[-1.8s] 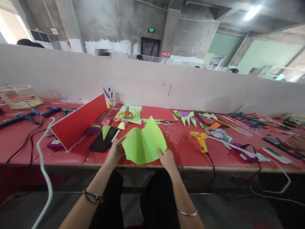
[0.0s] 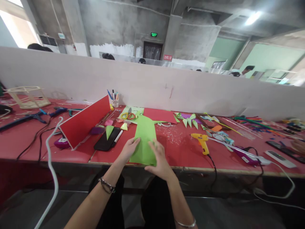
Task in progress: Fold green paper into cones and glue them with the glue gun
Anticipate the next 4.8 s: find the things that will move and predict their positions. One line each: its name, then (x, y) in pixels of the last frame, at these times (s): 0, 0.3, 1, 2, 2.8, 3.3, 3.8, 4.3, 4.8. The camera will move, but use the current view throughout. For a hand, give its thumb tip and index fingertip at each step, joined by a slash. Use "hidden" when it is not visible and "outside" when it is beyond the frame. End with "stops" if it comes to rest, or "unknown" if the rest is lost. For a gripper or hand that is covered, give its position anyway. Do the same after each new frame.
large green paper sheet: (144, 141) (147, 139) (148, 135) (139, 142) (141, 142) (144, 141) (144, 145) (143, 150) (145, 148)
left hand: (141, 138)/(143, 140) (137, 138)/(138, 139) (142, 132)/(142, 133) (145, 128)/(140, 132) (146, 120)/(142, 127) (136, 128)/(133, 132) (143, 130)/(141, 132) (142, 135)/(141, 139) (146, 145)/(148, 137)
right hand: (148, 162)/(152, 142) (159, 136)/(157, 132) (152, 136)/(155, 131) (153, 117)/(153, 122) (152, 121)/(154, 128) (164, 119)/(164, 128) (150, 127)/(149, 126) (145, 135)/(146, 138) (146, 134)/(147, 136)

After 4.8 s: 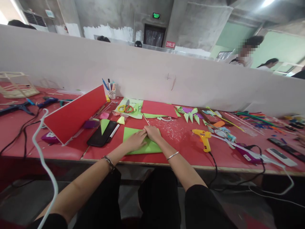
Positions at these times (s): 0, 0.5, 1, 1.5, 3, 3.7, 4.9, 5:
large green paper sheet: (143, 144) (143, 144) (141, 142) (146, 136) (147, 137) (148, 137) (148, 140) (147, 140)
left hand: (144, 141)/(146, 133) (136, 153)/(140, 142) (132, 140)/(124, 127) (140, 128)/(141, 130) (140, 121)/(140, 119) (140, 121)/(140, 122) (145, 125)/(138, 132) (145, 125)/(136, 133)
right hand: (144, 129)/(145, 131) (144, 129)/(145, 131) (146, 127)/(147, 130) (150, 121)/(149, 124) (150, 119)/(146, 118) (149, 120)/(144, 118) (146, 122)/(144, 122) (145, 122)/(145, 124)

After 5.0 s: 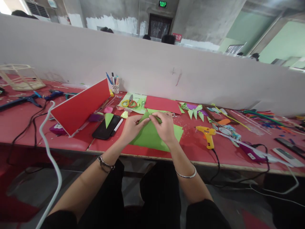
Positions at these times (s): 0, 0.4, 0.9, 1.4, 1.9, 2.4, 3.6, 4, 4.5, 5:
large green paper sheet: (151, 134) (155, 135) (152, 136) (151, 140) (146, 143) (140, 141) (144, 134) stops
left hand: (149, 119)/(141, 126) (151, 129)/(150, 132) (142, 132)/(139, 137) (141, 125)/(140, 127) (140, 125)/(137, 128) (140, 125)/(138, 127) (141, 124)/(142, 123) (141, 143)/(146, 136) (125, 146)/(130, 138) (126, 145)/(130, 138)
right hand: (150, 116)/(150, 119) (154, 113)/(153, 117) (152, 118)/(152, 122) (146, 124)/(147, 127) (151, 126)/(152, 128) (155, 124)/(156, 127) (143, 155)/(141, 143) unknown

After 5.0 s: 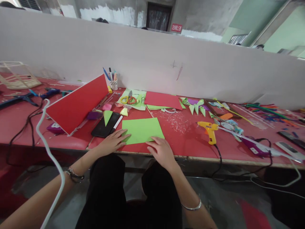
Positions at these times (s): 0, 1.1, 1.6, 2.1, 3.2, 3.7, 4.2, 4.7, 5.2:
large green paper sheet: (142, 130) (141, 130) (146, 124) (150, 134) (147, 139) (145, 140) (143, 143) (145, 137) (144, 144)
right hand: (148, 147)/(146, 143) (144, 142)/(143, 135) (151, 132)/(148, 131) (165, 130)/(163, 129) (157, 126)/(160, 115) (157, 125)/(155, 117) (149, 121)/(149, 122) (154, 114)/(155, 121) (153, 124)/(150, 119)

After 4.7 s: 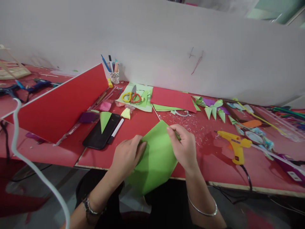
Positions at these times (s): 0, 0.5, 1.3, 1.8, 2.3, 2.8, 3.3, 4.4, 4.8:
large green paper sheet: (153, 159) (151, 167) (152, 143) (155, 141) (153, 141) (155, 142) (156, 143) (156, 148) (156, 155)
left hand: (144, 143)/(142, 144) (149, 140)/(145, 144) (144, 125)/(142, 124) (155, 155)/(161, 142) (133, 159)/(141, 138) (131, 159)/(140, 137) unknown
right hand: (169, 129)/(168, 136) (164, 139)/(161, 131) (158, 125)/(158, 126) (158, 124)/(158, 125) (158, 124)/(158, 125) (140, 165)/(136, 151) (144, 177)/(144, 160) (167, 165)/(163, 151) (167, 180)/(164, 163)

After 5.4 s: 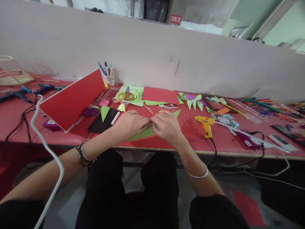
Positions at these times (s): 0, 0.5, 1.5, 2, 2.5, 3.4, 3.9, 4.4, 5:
large green paper sheet: (149, 130) (140, 137) (142, 139) (149, 139) (145, 146) (140, 145) (152, 144) (149, 143) (144, 145)
left hand: (150, 123)/(142, 127) (137, 121)/(133, 124) (136, 120)/(133, 124) (140, 122)/(138, 123) (145, 126)/(137, 132) (146, 126)/(142, 129) (124, 118)/(122, 122) (141, 129)/(137, 130) (137, 130)/(133, 132)
right hand: (154, 122)/(151, 124) (166, 121)/(165, 125) (151, 122)/(152, 127) (159, 122)/(157, 127) (154, 127)/(154, 131) (149, 128)/(149, 131) (163, 128)/(164, 133) (158, 127)/(157, 130) (161, 131)/(160, 135)

